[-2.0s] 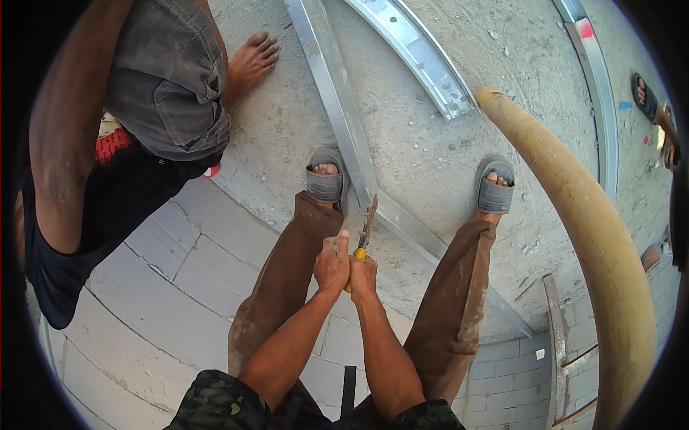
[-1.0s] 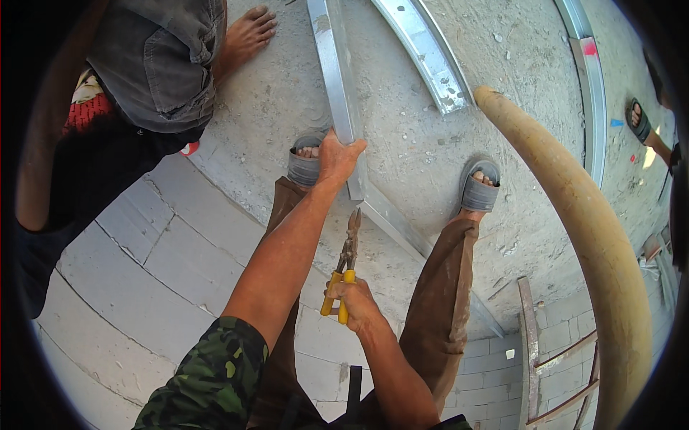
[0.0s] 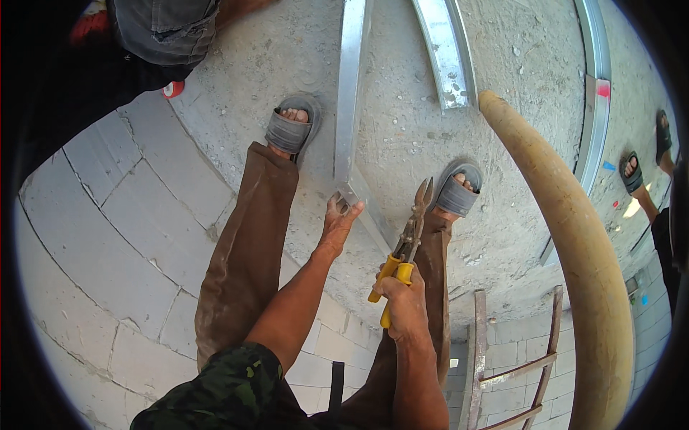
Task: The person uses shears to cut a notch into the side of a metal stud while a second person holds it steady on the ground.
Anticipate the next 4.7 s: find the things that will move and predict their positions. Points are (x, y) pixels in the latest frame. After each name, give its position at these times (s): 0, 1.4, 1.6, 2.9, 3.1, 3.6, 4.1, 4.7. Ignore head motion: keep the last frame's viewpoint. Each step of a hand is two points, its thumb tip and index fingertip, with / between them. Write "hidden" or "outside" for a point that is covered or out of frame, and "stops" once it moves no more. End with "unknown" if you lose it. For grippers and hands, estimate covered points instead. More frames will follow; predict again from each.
yellow-handled tin snips: (405, 249) (405, 261) (391, 270) (414, 305) (420, 307) (426, 298) (452, 299) (450, 195)
long notched metal stud: (344, 180) (375, 175) (360, 180) (380, 236) (373, 250) (360, 243) (363, 246) (342, 238)
left hand: (360, 202)/(339, 192) (365, 242)/(345, 214) (349, 255)/(327, 225) (323, 326)/(363, 258) (319, 333)/(355, 264) (328, 336)/(354, 270) (334, 342)/(358, 277) (311, 327)/(346, 266)
right hand: (382, 286)/(386, 269) (410, 291)/(415, 264) (411, 302)/(418, 269) (419, 320)/(428, 289) (410, 323)/(417, 298) (403, 322)/(408, 313) (434, 319)/(438, 307) (448, 217)/(469, 197)

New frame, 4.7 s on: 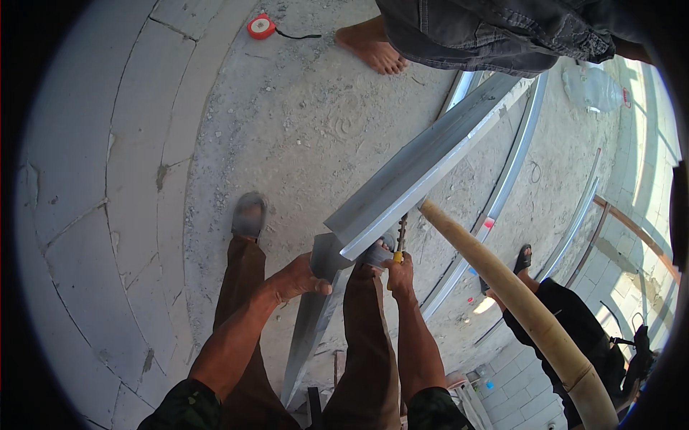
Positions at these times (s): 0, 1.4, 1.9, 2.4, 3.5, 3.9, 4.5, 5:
yellow-handled tin snips: (399, 247) hidden (406, 215) stops
long notched metal stud: (337, 243) (363, 245) (390, 272) (356, 277) (330, 242) (328, 264) (291, 285) (279, 253)
left hand: (336, 293)/(342, 262) (340, 294)/(353, 257) (363, 326)/(358, 281) (346, 328)/(345, 280) (314, 293)/(326, 257) (316, 320)/(327, 268) (274, 357)/(296, 290) (256, 321)/(284, 270)
right hand: (389, 262)/(400, 256) (471, 115)/(467, 126) (493, 150)/(488, 154) (474, 162)/(471, 159) (440, 141)/(446, 146) (456, 142)/(453, 143) (452, 127)/(457, 135) (395, 246)/(401, 242)

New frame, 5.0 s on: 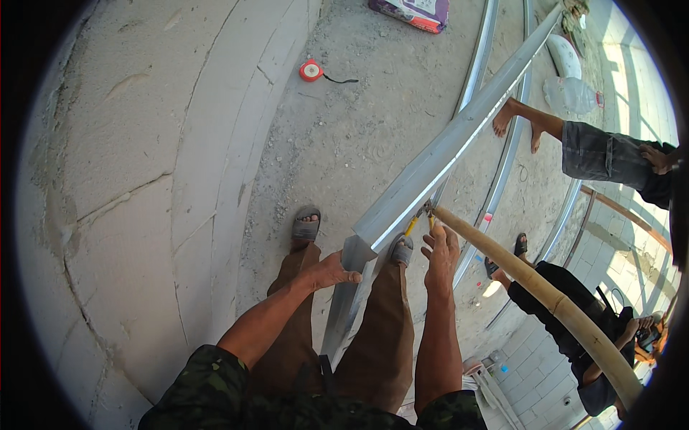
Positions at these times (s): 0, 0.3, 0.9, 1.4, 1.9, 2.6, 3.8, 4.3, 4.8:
long notched metal stud: (365, 241) (363, 241) (346, 234) (403, 241) (437, 266) (491, 321) (509, 390) (534, 310) (512, 268)
left hand: (362, 282)/(361, 255) (361, 281)/(359, 253) (351, 273)/(346, 257) (408, 276)/(395, 256) (432, 229)/(416, 224) (554, 182)/(566, 209) (618, 247)/(602, 251) (599, 186)/(578, 177) (574, 166)/(555, 154)
right hand: (439, 225)/(437, 226) (364, 297)/(377, 290) (342, 293)/(351, 282) (390, 287)/(394, 285) (425, 308)/(427, 310) (451, 354)/(452, 356) (460, 402)/(461, 397) (499, 345)/(482, 348) (482, 341)/(482, 341)

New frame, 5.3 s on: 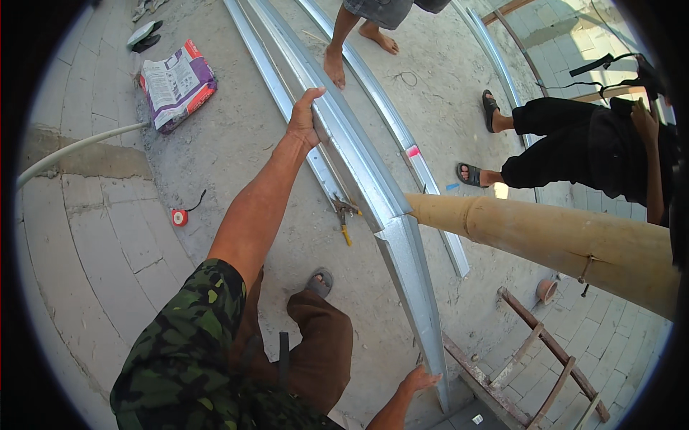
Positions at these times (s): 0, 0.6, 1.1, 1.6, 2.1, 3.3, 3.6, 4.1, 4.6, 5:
yellow-handled tin snips: (344, 214) (344, 214) (344, 214) (344, 214) (344, 214) (365, 293) (363, 319) (337, 315) (316, 308) (306, 305)
long notched metal stud: (395, 224) (363, 220) (346, 224) (361, 244) (392, 258) (372, 259) (372, 262) (347, 263) (339, 261) (332, 265)
left hand: (322, 87)/(331, 91) (318, 137)/(320, 135) (308, 149)/(308, 142) (313, 156)/(318, 146) (325, 152)/(335, 141) (311, 161)/(335, 147) (308, 164)/(334, 152) (291, 172)/(315, 158) (283, 169)/(306, 158) (278, 171)/(298, 167)
right hand: (428, 364)/(443, 374) (387, 328)/(410, 326) (382, 331)/(391, 328) (396, 347)/(401, 348) (357, 308)/(368, 311) (347, 290)/(353, 292) (339, 326)/(345, 333) (310, 328)/(311, 337) (280, 316)/(281, 323) (268, 311)/(269, 319)

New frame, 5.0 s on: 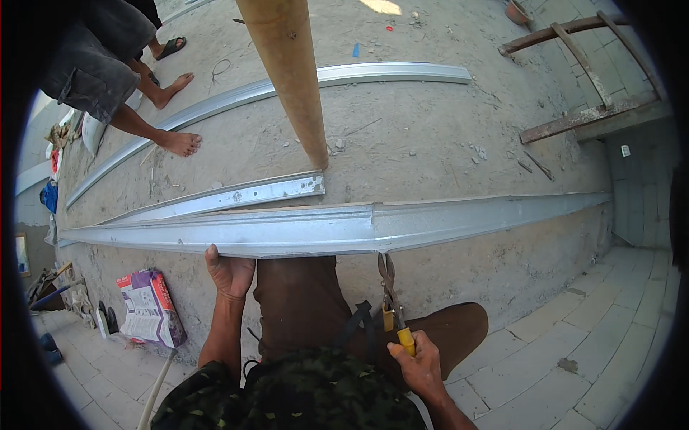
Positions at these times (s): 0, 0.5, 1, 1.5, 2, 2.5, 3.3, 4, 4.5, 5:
yellow-handled tin snips: (394, 306) (383, 319) (377, 319) (374, 303) (371, 303) (361, 309) (358, 313) (363, 311) stops
left hand: (212, 247)/(227, 218) (316, 297)/(325, 283) (368, 305)/(375, 281) (377, 304)/(379, 280) (372, 298)/(379, 275) (364, 294)/(380, 277) (359, 302)/(383, 291) (375, 320)/(386, 303) (376, 317)/(390, 311) (385, 301)/(383, 290)
right hand: (392, 346)/(405, 348) (383, 343)/(397, 342) (366, 346)/(379, 343) (364, 342)/(377, 341) (360, 341)/(373, 340) (349, 346)/(361, 345) (340, 349)/(350, 340) (347, 353)/(395, 320) (345, 351)/(386, 311) (342, 352)/(378, 320)

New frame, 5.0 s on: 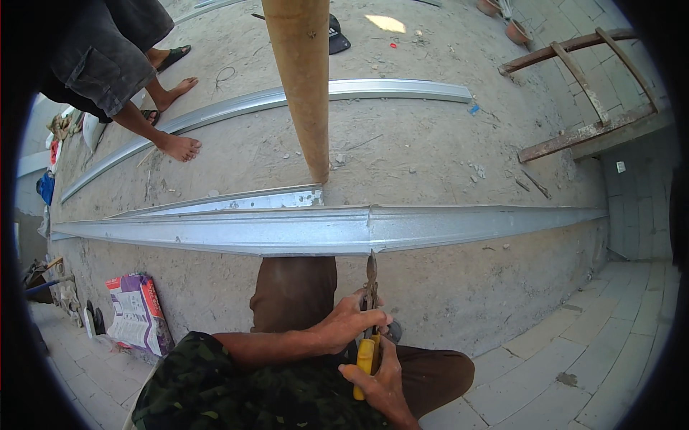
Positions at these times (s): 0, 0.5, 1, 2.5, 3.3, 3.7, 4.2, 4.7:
yellow-handled tin snips: (369, 326) (367, 329) (363, 330) (372, 325) (378, 327) (385, 325) (376, 324) (369, 325)
left hand: (387, 316)/(383, 306) (381, 323)/(379, 313) (380, 331)/(377, 318) (345, 268)/(339, 263) (398, 321)/(387, 308) (396, 323)/(391, 301) (390, 322)/(386, 304) (385, 322)/(380, 307)
right hand: (341, 368)/(378, 337) (339, 368)/(370, 346) (359, 365)/(373, 343) (380, 339)/(384, 331) (377, 338)/(380, 338) (385, 340)/(389, 338) (355, 382)/(395, 333) (343, 380)/(372, 351)

